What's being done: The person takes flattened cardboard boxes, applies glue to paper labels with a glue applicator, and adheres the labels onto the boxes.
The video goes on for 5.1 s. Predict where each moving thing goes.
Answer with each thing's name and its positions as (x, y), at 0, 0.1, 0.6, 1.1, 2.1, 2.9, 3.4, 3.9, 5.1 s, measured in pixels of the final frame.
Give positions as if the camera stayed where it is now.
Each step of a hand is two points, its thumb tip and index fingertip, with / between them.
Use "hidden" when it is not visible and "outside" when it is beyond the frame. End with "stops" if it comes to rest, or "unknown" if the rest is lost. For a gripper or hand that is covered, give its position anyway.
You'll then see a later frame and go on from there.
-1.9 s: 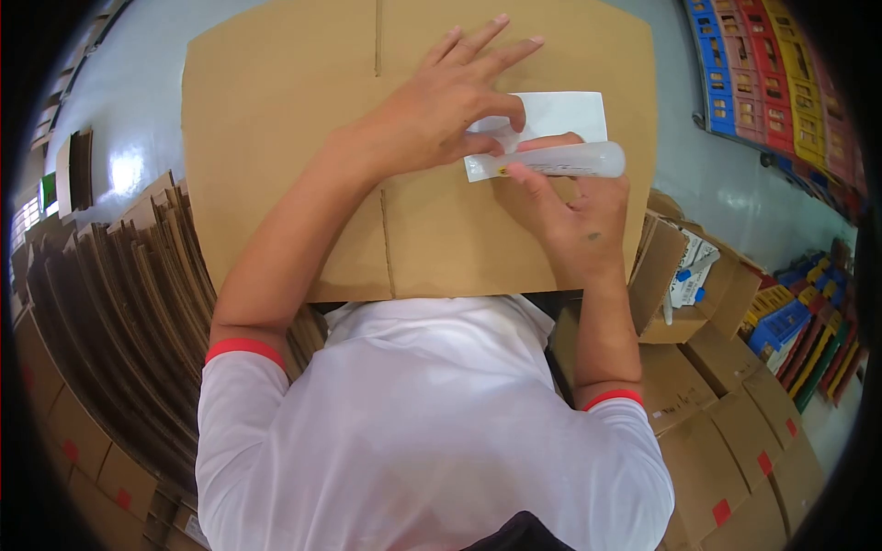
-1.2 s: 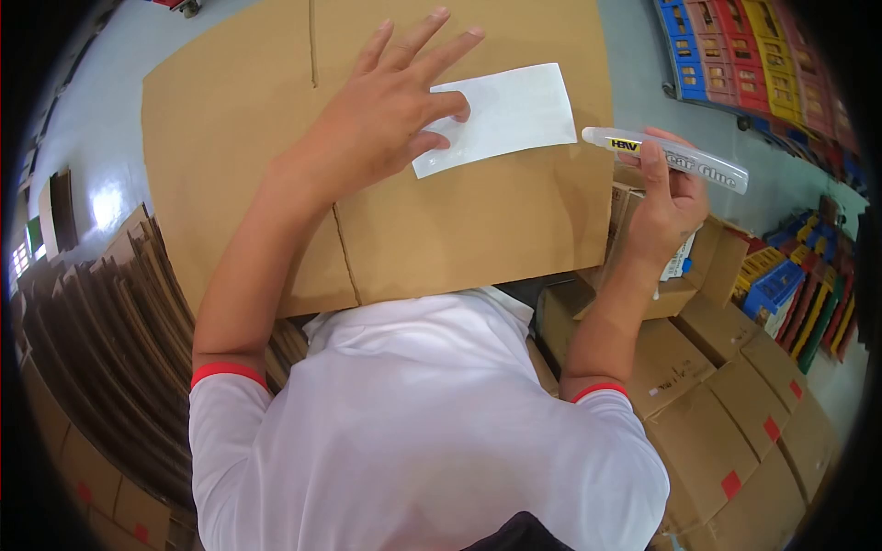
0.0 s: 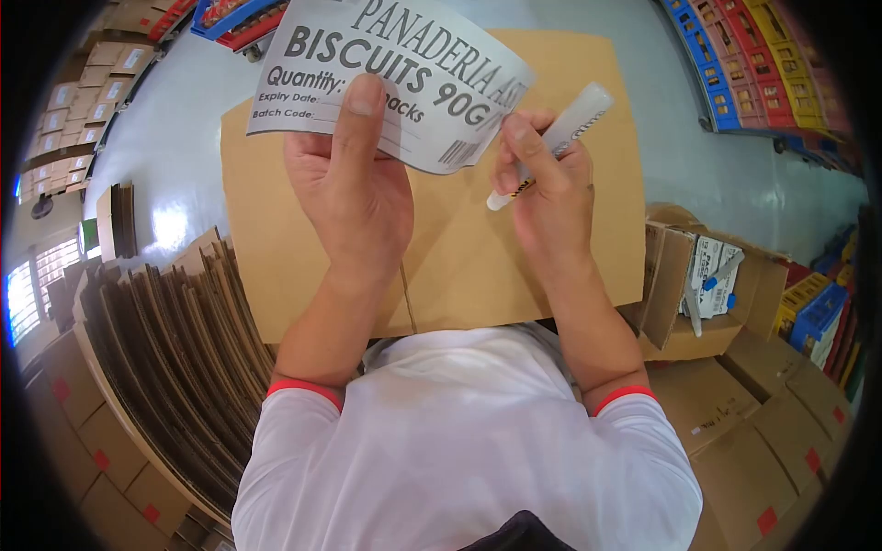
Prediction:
clear glue applicator: (554, 143) (570, 142) (649, 161) (622, 157) (620, 140) (422, 162) (454, 203) (621, 196) (664, 172)
white biscuit label: (390, 83) (388, 88) (539, 157) (537, 167) stops
left hand: (359, 90)/(343, 58) (345, 97)/(334, 62) (469, 165)/(454, 160) (470, 173)/(456, 171) (471, 183)/(479, 137) (400, 142)/(390, 92) (452, 153)/(468, 120) (457, 267)/(474, 214) (236, 224)/(215, 217)
right hand: (515, 121)/(510, 128) (523, 121)/(518, 131) (620, 159)/(625, 162) (605, 160)/(616, 160) (616, 149)/(625, 137) (428, 182)/(427, 151) (476, 218)/(473, 185) (625, 168)/(628, 145) (648, 156)/(657, 149)

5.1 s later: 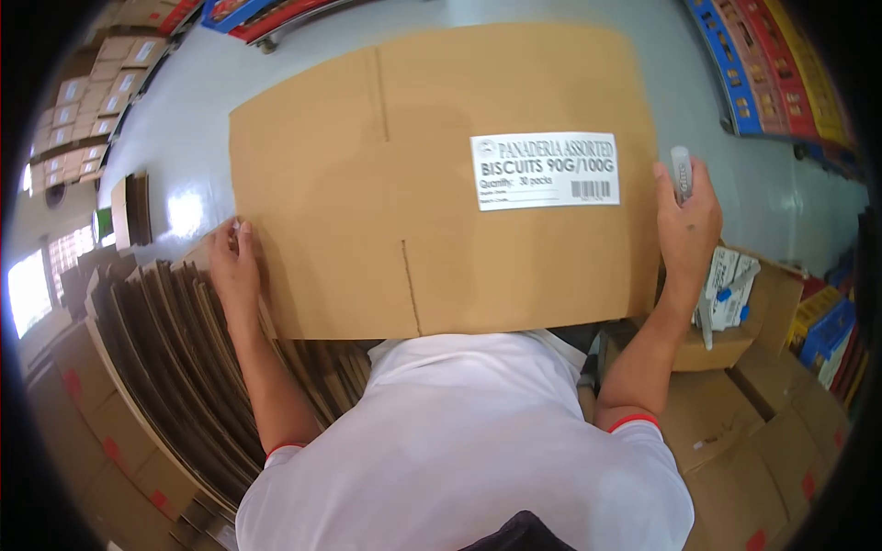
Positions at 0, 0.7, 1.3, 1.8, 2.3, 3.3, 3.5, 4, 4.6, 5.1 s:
clear glue applicator: (682, 182) (691, 182) (735, 176) (769, 173) (817, 190) hidden (682, 46) (545, 82) (642, 97) (679, 180)
white biscuit label: (546, 171) (546, 168) (557, 176) (594, 164) (604, 133) outside hidden (101, 379) (101, 379) hidden
flattened cardboard box: (441, 183) (391, 187) (377, 177) (384, 180) (382, 172) (250, 67) (122, 218) (136, 410) stops
flattened cardboard box: hidden hidden hidden hidden hidden (398, 179) (398, 179) (398, 179) (398, 179) (437, 172)
left hand: (243, 223)/(223, 215) (230, 231)/(273, 193) (300, 190)/(299, 161) (334, 192)/(322, 150) (486, 330)/(510, 274) (311, 289)/(368, 282) (161, 338)/(194, 321) (144, 463)/(130, 432) (129, 343)/(101, 368) (256, 216)/(240, 204)
right hand: (666, 165)/(676, 156) (658, 162)/(665, 168) (703, 149)/(709, 153) (742, 144)/(744, 140) (798, 140)/(784, 127) unknown

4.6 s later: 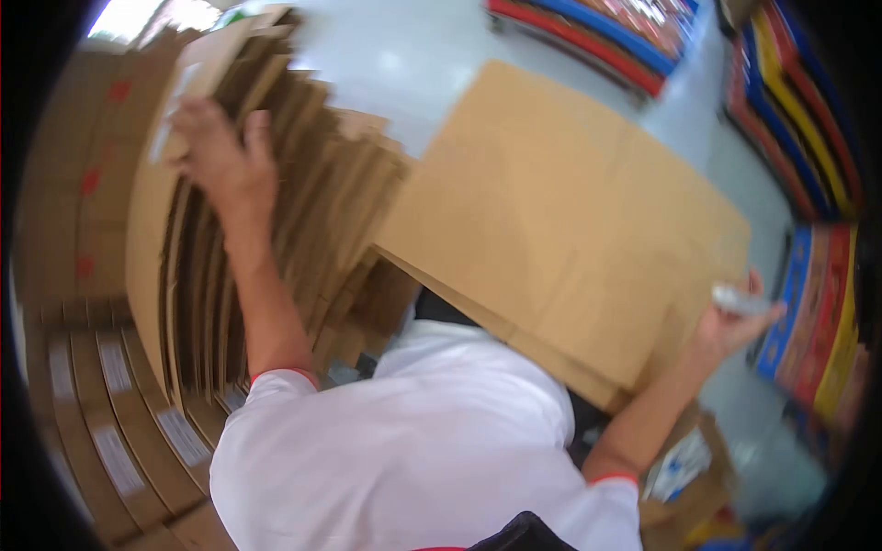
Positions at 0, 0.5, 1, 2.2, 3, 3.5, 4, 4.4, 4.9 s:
clear glue applicator: (740, 302) (719, 363) (734, 473) (794, 416) (766, 252) (677, 107) (680, 108) stops
flattened cardboard box: (565, 227) (588, 243) (563, 259) (588, 255) (584, 240) (575, 244) (690, 215) (687, 181) (589, 229)
flattened cardboard box: (531, 354) (531, 354) hidden hidden hidden hidden (541, 289) (570, 275) (611, 382)
left hand: (258, 112)/(201, 96) (455, 147)/(440, 124) (500, 146)/(492, 105) (441, 152)/(453, 155) (438, 171)/(443, 160) (442, 181)/(443, 163) (471, 187)/(459, 140) (455, 178)/(447, 137) (431, 127)/(442, 138)
right hand: (780, 306)/(754, 268) (734, 366)/(727, 347) (752, 474)/(752, 453) (797, 390)/(798, 377) (729, 162)/(742, 169) (677, 119)/(693, 116) unknown

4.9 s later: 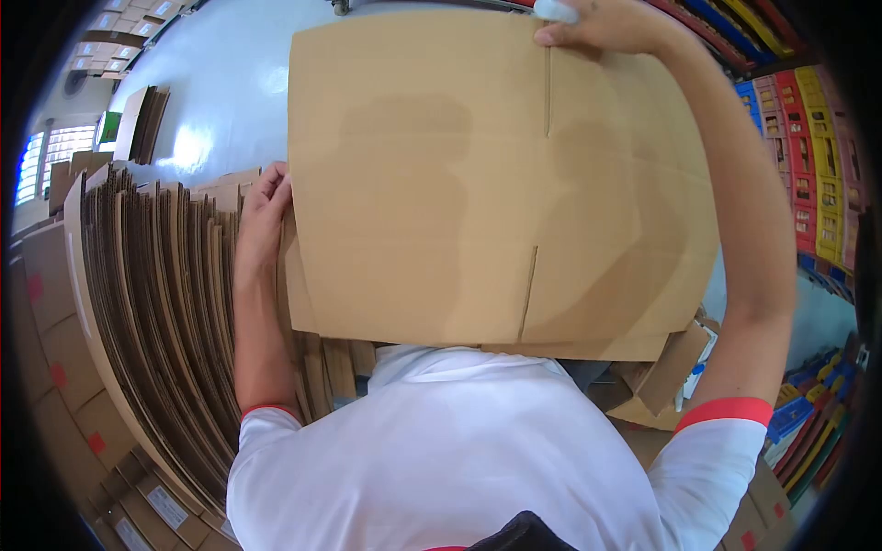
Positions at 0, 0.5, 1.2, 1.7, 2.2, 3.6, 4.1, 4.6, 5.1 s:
clear glue applicator: (555, 10) (575, 8) hidden hidden (601, 12) hidden (565, 24) (721, 216) (706, 286)
flattened cardboard box: (503, 186) (506, 192) (641, 109) (507, 144) (483, 178) hidden (519, 194) (553, 198) (612, 258)
flattened cardboard box: (586, 350) (509, 220) (622, 126) (521, 172) (496, 198) hidden (602, 353) (589, 349) (616, 372)
left hand: (286, 171)/(303, 173) (316, 215)/(317, 202) (325, 182)/(314, 165) (290, 206)/(298, 197) (287, 215)/(291, 196) unknown
right hand: (541, 43)/(561, 40) (553, 64)/(586, 47) (776, 116)/(791, 94) outside (576, 44)/(584, 43) unknown

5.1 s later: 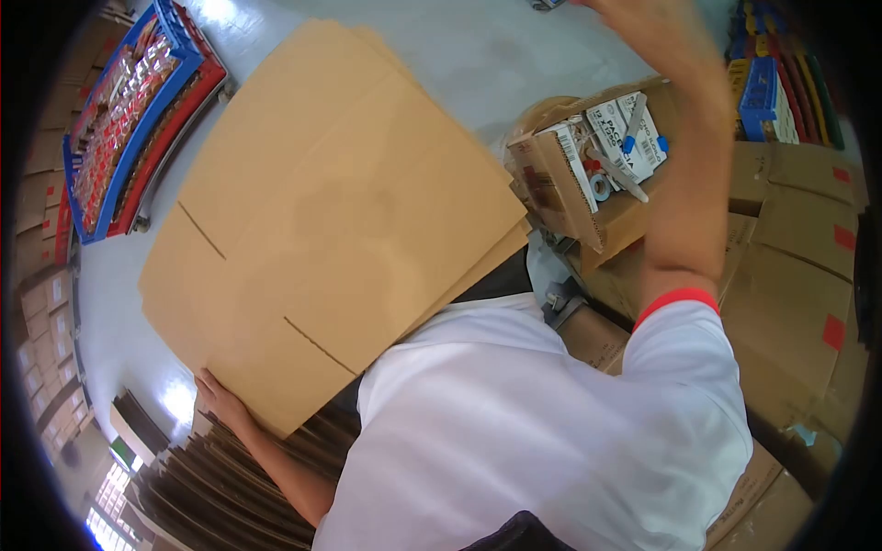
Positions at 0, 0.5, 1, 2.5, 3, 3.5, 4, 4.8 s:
clear glue applicator: (518, 90) (573, 144) (570, 147) (619, 137) (597, 143) (593, 144) (604, 137) (711, 165)
white biscuit label: (573, 163) (569, 150) (567, 144) (481, 153) (477, 153) (507, 114) (540, 130) (600, 190)
white biscuit label: hidden hidden hidden (579, 160) (579, 160) (583, 171) (587, 157) (711, 129)
left hand: (202, 370)/(197, 372) (200, 364)/(207, 357) (200, 364)/(206, 359) (429, 133)/(434, 124) (433, 139)/(430, 119) (437, 101)/(445, 72) (487, 110)/(491, 81) (585, 167)/(585, 155)
right hand: outside (568, 153)/(586, 142) (569, 157)/(579, 147) (610, 140)/(618, 139) (584, 159)/(603, 135) (585, 152)/(602, 143) (583, 152)/(604, 129) (688, 155)/(725, 140)

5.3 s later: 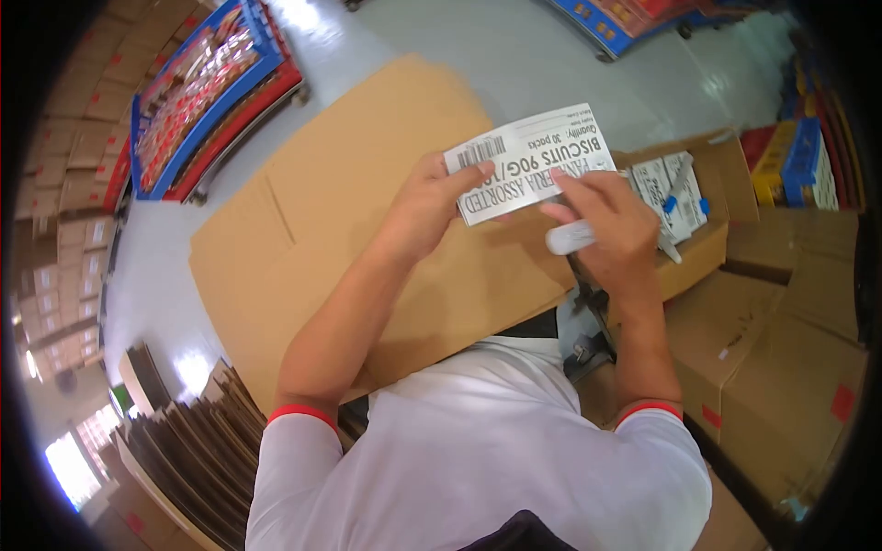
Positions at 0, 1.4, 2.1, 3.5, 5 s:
clear glue applicator: (576, 237) (426, 155) (437, 145) (411, 146) (373, 258)
white biscuit label: (529, 163) (398, 220) (395, 223) (387, 227) (387, 227)
left hand: (489, 161)/(502, 157) (376, 264)/(391, 247) (466, 307)/(442, 244) unknown
right hand: (563, 208)/(563, 175) (406, 160)/(410, 145) (437, 140)/(427, 134) (407, 130)/(404, 131) (366, 267)/(358, 259)

